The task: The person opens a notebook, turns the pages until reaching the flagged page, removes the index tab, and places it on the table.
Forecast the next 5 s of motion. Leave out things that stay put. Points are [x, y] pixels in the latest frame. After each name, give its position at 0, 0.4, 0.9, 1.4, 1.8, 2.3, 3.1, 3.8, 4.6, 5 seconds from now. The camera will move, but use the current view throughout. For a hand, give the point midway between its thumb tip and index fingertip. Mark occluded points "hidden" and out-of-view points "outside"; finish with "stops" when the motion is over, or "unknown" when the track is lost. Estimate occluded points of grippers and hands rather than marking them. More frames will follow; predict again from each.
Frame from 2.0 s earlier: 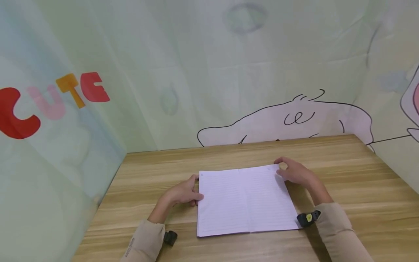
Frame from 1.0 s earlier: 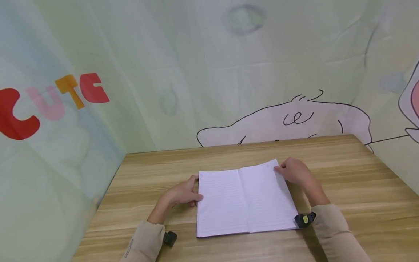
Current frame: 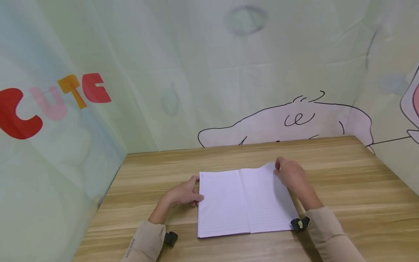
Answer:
right hand: [266, 170] [262, 170] [262, 175] [266, 175] [268, 179] [251, 173] [228, 180] [215, 192] [214, 195] [211, 191]

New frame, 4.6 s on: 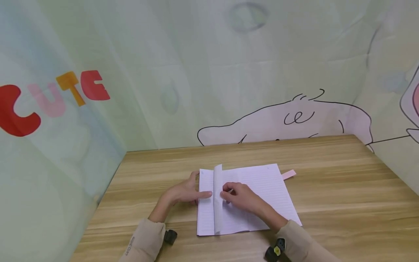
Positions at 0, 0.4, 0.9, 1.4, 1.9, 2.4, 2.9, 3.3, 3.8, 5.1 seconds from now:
right hand: [213, 193] [210, 190] [230, 184] [259, 172] [266, 170] [264, 169] [263, 168] [268, 169] [269, 179] [245, 169]

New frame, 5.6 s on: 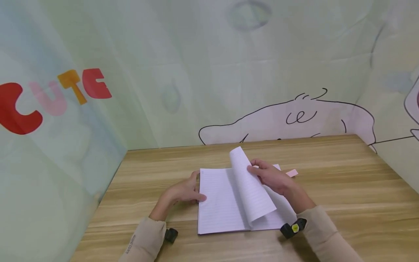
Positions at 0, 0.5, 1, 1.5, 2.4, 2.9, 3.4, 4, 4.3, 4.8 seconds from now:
pink index tab: [290, 173] [290, 173] [290, 173] [290, 173] [290, 173] [290, 173] [277, 179] [280, 178] [282, 179] [293, 177]
right hand: [239, 169] [230, 178] [222, 187] [218, 191] [222, 189] [245, 178] [266, 175] [270, 176] [272, 178] [283, 178]

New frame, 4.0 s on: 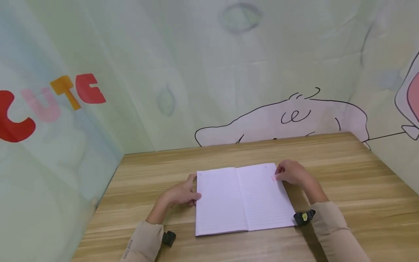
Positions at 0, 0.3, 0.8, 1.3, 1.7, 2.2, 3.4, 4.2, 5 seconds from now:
pink index tab: [275, 178] [277, 178] [287, 177] [291, 179] [292, 181] [292, 182] hidden [292, 183] hidden
right hand: [266, 176] [268, 178] [278, 177] [283, 179] [283, 180] [283, 181] [285, 179] [288, 178] [270, 178]

